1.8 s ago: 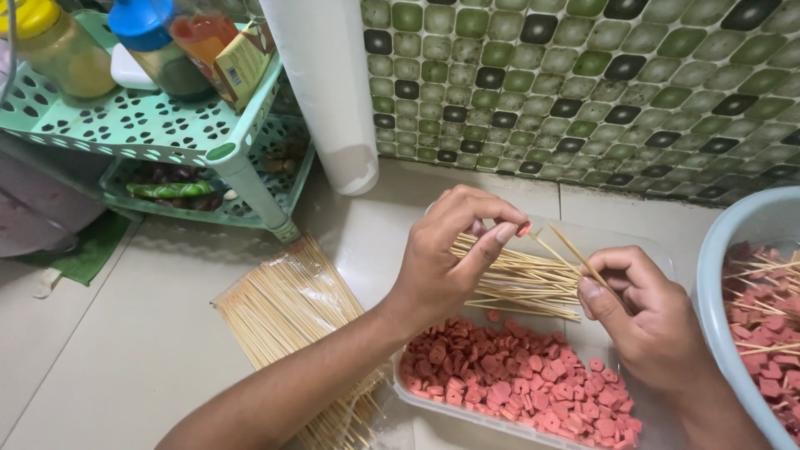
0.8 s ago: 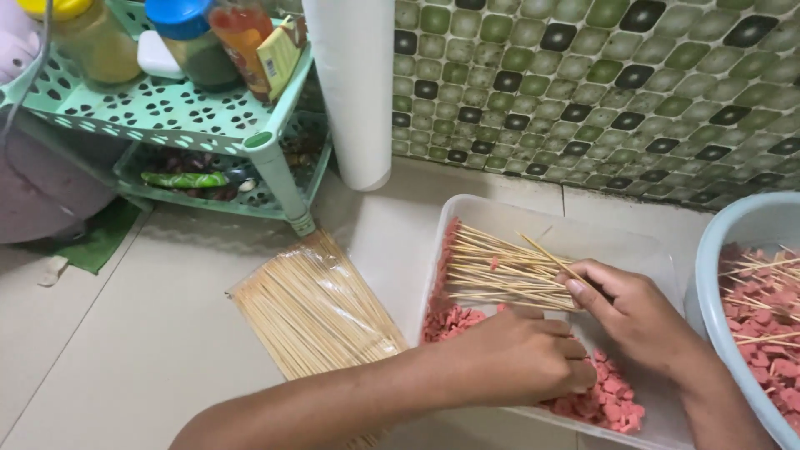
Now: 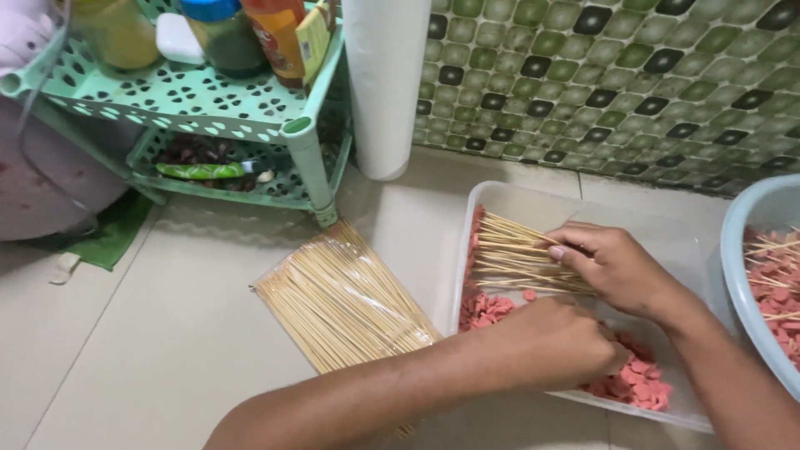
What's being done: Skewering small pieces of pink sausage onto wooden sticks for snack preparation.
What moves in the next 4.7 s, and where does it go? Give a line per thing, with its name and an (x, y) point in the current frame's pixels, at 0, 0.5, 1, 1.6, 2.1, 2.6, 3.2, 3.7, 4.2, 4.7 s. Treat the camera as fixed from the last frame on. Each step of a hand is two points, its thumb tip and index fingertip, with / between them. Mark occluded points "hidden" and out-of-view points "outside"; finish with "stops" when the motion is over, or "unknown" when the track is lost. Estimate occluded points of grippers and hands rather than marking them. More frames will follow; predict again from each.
small bunch of wooden skewers: (545, 239) (535, 242) (532, 244) (611, 197) (584, 245) (576, 253) (572, 259) stops
left hand: (620, 387)/(592, 361) (579, 345)/(574, 356) (579, 349)/(569, 354) (600, 336)/(575, 322) (556, 319)/(578, 313) (557, 351)/(569, 342) (535, 339)/(554, 353) (539, 330)/(558, 341) (534, 323)/(549, 325) (535, 358)/(542, 337)
right hand: (555, 252)/(536, 248) (544, 256)/(531, 250) (549, 256)/(534, 247) (633, 229)/(607, 208) (608, 269)/(586, 250) (601, 277)/(583, 256) (600, 278)/(578, 268) stops

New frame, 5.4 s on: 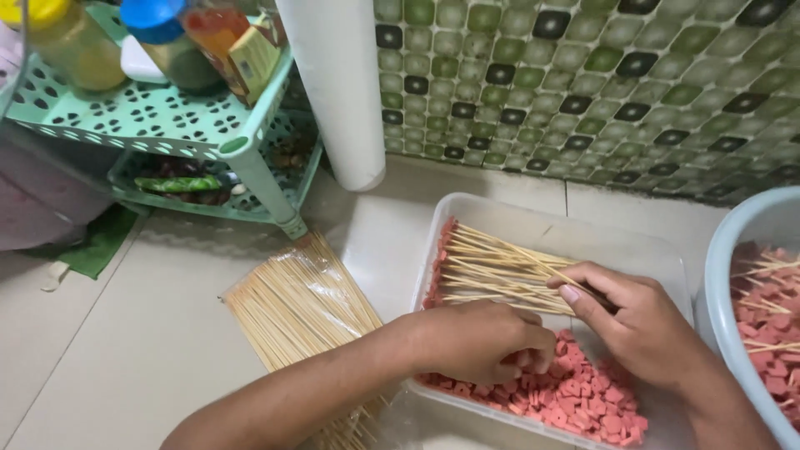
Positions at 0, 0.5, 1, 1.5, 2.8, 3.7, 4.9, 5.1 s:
small bunch of wooden skewers: (554, 271) (578, 252) (574, 257) (575, 258) (578, 261) (581, 262) (578, 261) (570, 262)
pink sausage slice: hidden (523, 219) (514, 215) (521, 213) (526, 222) (531, 226) (524, 224) (495, 242)
left hand: (515, 368)/(530, 371) (523, 229)/(526, 209) (514, 214)/(509, 191) (519, 224)/(514, 187) (531, 240)/(520, 200) (519, 226)/(528, 215) (519, 250)/(526, 239) (601, 403)/(608, 399)
right hand: (566, 292)/(548, 286) (592, 276)/(569, 272) (585, 282)/(577, 266) (587, 280)/(585, 274) (587, 282)/(586, 278) (589, 284)/(589, 281) (586, 285)/(587, 281) (579, 282)/(568, 279)

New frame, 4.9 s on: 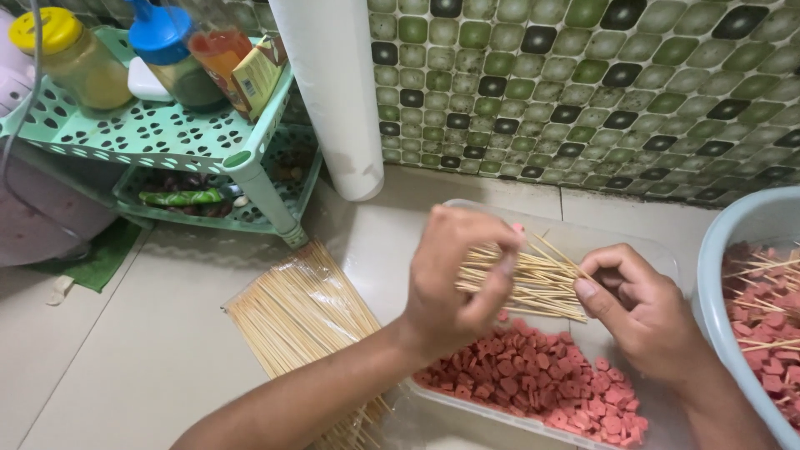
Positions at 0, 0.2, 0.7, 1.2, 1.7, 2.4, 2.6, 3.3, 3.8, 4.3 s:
small bunch of wooden skewers: (571, 265) (564, 266) (533, 269) (509, 252) (508, 255) (548, 261) (544, 273) (538, 289) stops
pink sausage slice: (518, 230) (490, 248) (463, 251) hidden hidden hidden hidden hidden hidden hidden
left hand: (510, 255)/(516, 244) (595, 404)/(602, 400) (589, 430)/(574, 408) (585, 425)/(566, 406) (588, 417)/(569, 407) (539, 336)/(539, 325) (518, 338)/(533, 337) (499, 354)/(516, 365) (504, 355)/(523, 375) (489, 343)/(505, 364)
right hand: (580, 288)/(580, 284) (573, 286)/(562, 283) (546, 284)/(533, 272) (523, 257)/(512, 254) (517, 262)/(507, 260) (584, 284)/(545, 269) (573, 294)/(551, 283) (565, 308)/(548, 288) stops

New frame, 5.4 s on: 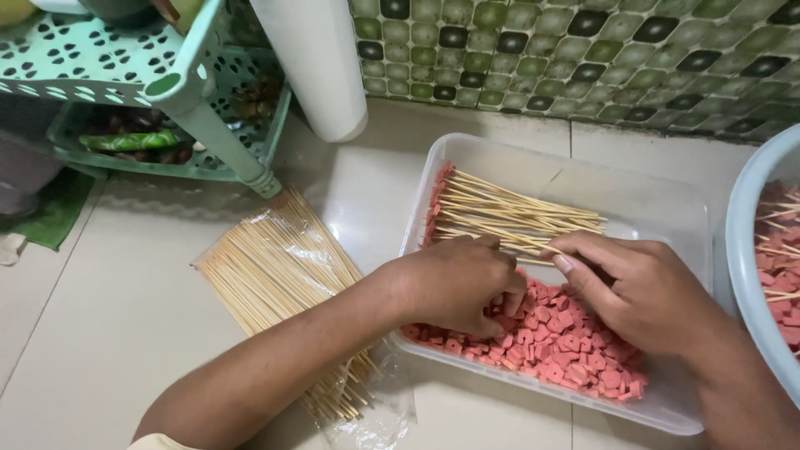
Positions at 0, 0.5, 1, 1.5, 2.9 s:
small bunch of wooden skewers: (544, 246) (545, 245) (590, 215) (592, 213) (581, 215)
pink sausage slice: hidden (507, 326) (539, 317) (542, 181) (538, 179)
left hand: (497, 335)/(493, 323) (497, 341)/(493, 324) (533, 326)/(542, 320) (535, 193)/(551, 168) (535, 188)/(545, 169)
right hand: (566, 266)/(551, 246) (567, 263)/(550, 248) (613, 235)/(588, 229) (612, 234)/(587, 224) (599, 238)/(578, 225)

